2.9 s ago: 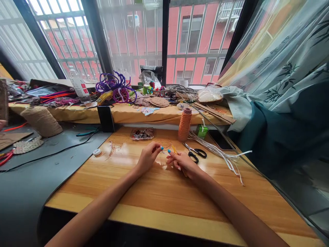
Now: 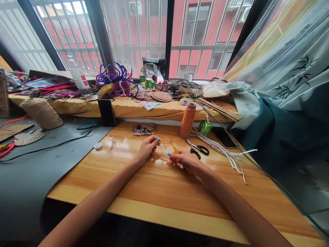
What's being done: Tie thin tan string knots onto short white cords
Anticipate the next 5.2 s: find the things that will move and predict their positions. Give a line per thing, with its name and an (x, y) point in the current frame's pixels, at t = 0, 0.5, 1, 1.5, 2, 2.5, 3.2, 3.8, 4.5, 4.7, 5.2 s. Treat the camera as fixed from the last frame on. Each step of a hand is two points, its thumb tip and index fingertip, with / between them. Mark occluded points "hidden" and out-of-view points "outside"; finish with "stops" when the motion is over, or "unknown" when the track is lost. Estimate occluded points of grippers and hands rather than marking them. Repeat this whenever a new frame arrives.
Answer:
short white cord: (164, 148) (164, 149) (163, 148) (163, 151) (167, 141) (159, 139) (159, 139) (162, 140) (168, 142) stops
yellow-handled hook tool: (175, 149) (174, 151) (175, 150) (171, 154) (173, 154) (169, 151) stops
left hand: (160, 139)/(159, 142) (159, 139)/(158, 142) (158, 138)/(158, 141) (159, 139)/(158, 142) (168, 149)/(166, 154) (164, 145)/(162, 148) (164, 146)/(163, 149) (166, 148)/(165, 150) (165, 153)/(170, 149) (165, 155)/(170, 149) (165, 148)/(167, 149)
right hand: (169, 155)/(170, 159) (166, 160)/(166, 161) (168, 155)/(172, 162) (166, 161)/(165, 164) (166, 155)/(166, 158) (171, 152)/(170, 149) (172, 152)/(171, 151) (174, 151)/(173, 153) (175, 151)/(175, 155) (178, 151)/(177, 155) (174, 152)/(174, 154)

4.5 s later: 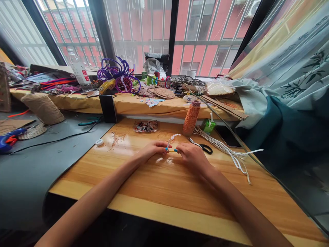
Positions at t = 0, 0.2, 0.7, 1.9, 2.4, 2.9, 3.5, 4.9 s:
right hand: (178, 150)/(178, 154) (181, 149)/(179, 154) (176, 150)/(177, 152) (176, 151)/(176, 152) (177, 150)/(177, 154) (177, 148)/(179, 157) (176, 154)/(184, 159) (180, 149)/(176, 149)

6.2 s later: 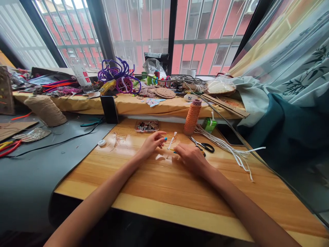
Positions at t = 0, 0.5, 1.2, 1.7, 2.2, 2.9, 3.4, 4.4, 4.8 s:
short white cord: (172, 141) (165, 153) (165, 149) (165, 148) (164, 145) (165, 146) (165, 145) (166, 146) (167, 147)
yellow-handled hook tool: (174, 150) (171, 157) (173, 158) (173, 154) (174, 151) (171, 151) (174, 149) (173, 150) (173, 146)
thin tan string: hidden (172, 141) (170, 141) (170, 142) (170, 142) (170, 142) (170, 143) (171, 146) (170, 149)
left hand: (167, 139)/(167, 135) (168, 142)/(169, 141) (166, 139)/(164, 141) (165, 139)/(164, 140) (165, 137)/(163, 139) (167, 140)/(165, 141) (167, 139)/(164, 141) (169, 142)/(167, 144) (168, 143)/(167, 144)
right hand: (179, 152)/(176, 153) (173, 157)/(172, 160) (175, 157)/(175, 160) (177, 154)/(173, 156) (176, 153)/(174, 154) (177, 152)/(172, 151) (174, 152)/(171, 147) (179, 153)/(173, 151) (175, 151)/(172, 146)

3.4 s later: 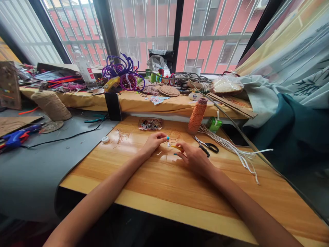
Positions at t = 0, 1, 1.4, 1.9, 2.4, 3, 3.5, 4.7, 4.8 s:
yellow-handled hook tool: (177, 148) (176, 149) (177, 145) (177, 148) (178, 147) (177, 146) (178, 146) (186, 140) (190, 140)
thin tan string: (174, 142) (175, 145) (174, 148) (174, 150) (174, 150) (174, 151) (175, 150) (176, 139) (175, 147)
left hand: (171, 138)/(168, 139) (172, 141)/(170, 143) (172, 142)/(170, 143) (172, 142)/(171, 143) (172, 142)/(171, 143) (171, 143)/(171, 144) (172, 143)/(172, 142) (169, 137)/(166, 143) (172, 140)/(168, 146)
right hand: (178, 151)/(175, 146) (183, 152)/(177, 150) (179, 150)/(176, 145) (182, 150)/(179, 151) (183, 150)/(178, 147) (181, 146)/(179, 146) (182, 146)/(182, 150) (186, 141)/(185, 141) (184, 142)/(183, 137)

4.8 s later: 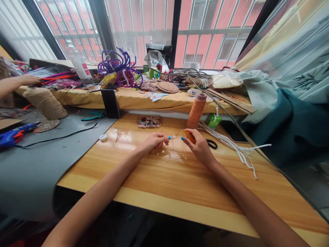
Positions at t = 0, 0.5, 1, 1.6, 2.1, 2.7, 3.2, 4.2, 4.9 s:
short white cord: (171, 138) (175, 141) (176, 141) (176, 141) (176, 141) (177, 140) (175, 140) (172, 137) (168, 138)
yellow-handled hook tool: (189, 137) (182, 139) (183, 139) (183, 140) (182, 140) (183, 140) (183, 139) (183, 143) (176, 142)
thin tan string: (174, 143) (179, 150) (177, 149) (178, 138) (178, 137) (178, 136) (181, 148) (176, 139) (172, 143)
left hand: (171, 137)/(168, 143) (174, 138)/(173, 145) (173, 142)/(172, 146) (176, 143)/(173, 141) (175, 144)/(174, 143) (175, 142)/(175, 140) (175, 138)/(176, 140) (174, 137)/(172, 136) (171, 135)/(170, 139)
right hand: (183, 138)/(183, 133) (179, 141)/(177, 144) (179, 140)/(181, 145) (180, 142)/(184, 147) (179, 143)/(186, 148) (180, 144)/(186, 149) (179, 143)/(177, 144) (180, 144)/(178, 143) (181, 143)/(177, 141)

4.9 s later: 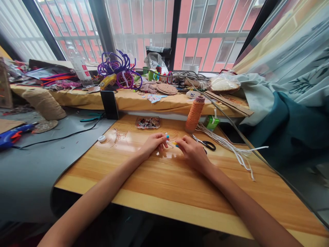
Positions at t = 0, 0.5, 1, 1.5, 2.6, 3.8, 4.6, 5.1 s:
yellow-handled hook tool: (175, 143) (175, 142) (175, 143) (174, 144) (174, 151) stops
right hand: (179, 145)/(176, 142) (180, 145)/(173, 138) (179, 146)/(173, 138) (178, 146)/(174, 137) (173, 153)/(170, 141) stops

